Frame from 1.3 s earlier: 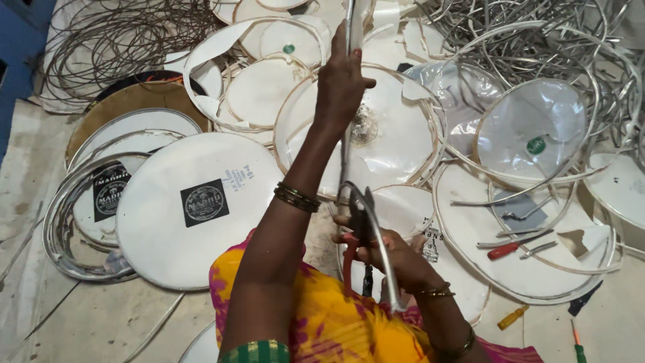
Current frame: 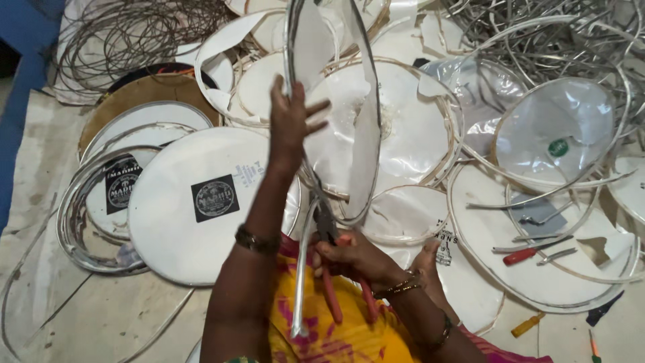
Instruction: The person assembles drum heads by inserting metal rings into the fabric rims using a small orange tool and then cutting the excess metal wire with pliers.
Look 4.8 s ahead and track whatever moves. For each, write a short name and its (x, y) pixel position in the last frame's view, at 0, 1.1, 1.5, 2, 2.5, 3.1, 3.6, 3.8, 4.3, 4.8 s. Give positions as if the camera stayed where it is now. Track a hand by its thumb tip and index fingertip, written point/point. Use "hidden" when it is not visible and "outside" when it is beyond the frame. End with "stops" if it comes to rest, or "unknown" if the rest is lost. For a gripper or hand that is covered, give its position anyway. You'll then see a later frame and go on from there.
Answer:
torn drum head with metal rim: (331, 111) (360, 88) (370, 84) (365, 116) (343, 162) (324, 230) (309, 245) (303, 244) (279, 233) (281, 221)
red-handled pliers: (336, 252) (385, 247) (433, 230) (487, 214) (592, 183) (540, 202) (544, 242) (528, 265) (527, 311) (532, 277)
left hand: (295, 81)/(279, 75) (331, 45)/(325, 49) (365, 69)/(385, 71) (400, 71)/(409, 70) (453, 95)/(464, 89) (421, 274)/(420, 264) (456, 244)/(409, 235) (450, 282)/(422, 263) (407, 253)/(374, 281) (376, 273)/(372, 264)
right hand: (325, 246)/(314, 246) (383, 233)/(362, 229) (443, 215)/(401, 199) (469, 222)/(465, 202) (574, 204)/(591, 148) (540, 226)/(548, 211) (569, 264)/(531, 214) (576, 286)/(554, 267) (577, 294)/(601, 300) (541, 282)/(533, 265)

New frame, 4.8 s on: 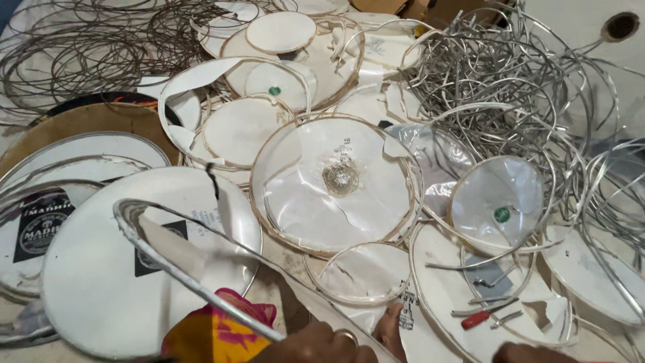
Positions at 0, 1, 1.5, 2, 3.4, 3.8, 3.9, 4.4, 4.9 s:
torn drum head with metal rim: (257, 297) (239, 263) (271, 258) (266, 246) hidden hidden hidden (271, 226) (247, 218)
red-handled pliers: (496, 351) (512, 269) (489, 252) (464, 286) outside stops
left hand: (357, 356)/(354, 346) (334, 292)/(275, 280) (281, 275)/(236, 266) (318, 243)/(262, 237) unknown
right hand: (498, 354)/(489, 337) (496, 278)/(504, 238) (468, 280)/(459, 242) (463, 311)/(443, 265) outside outside outside outside (413, 317)/(415, 288)

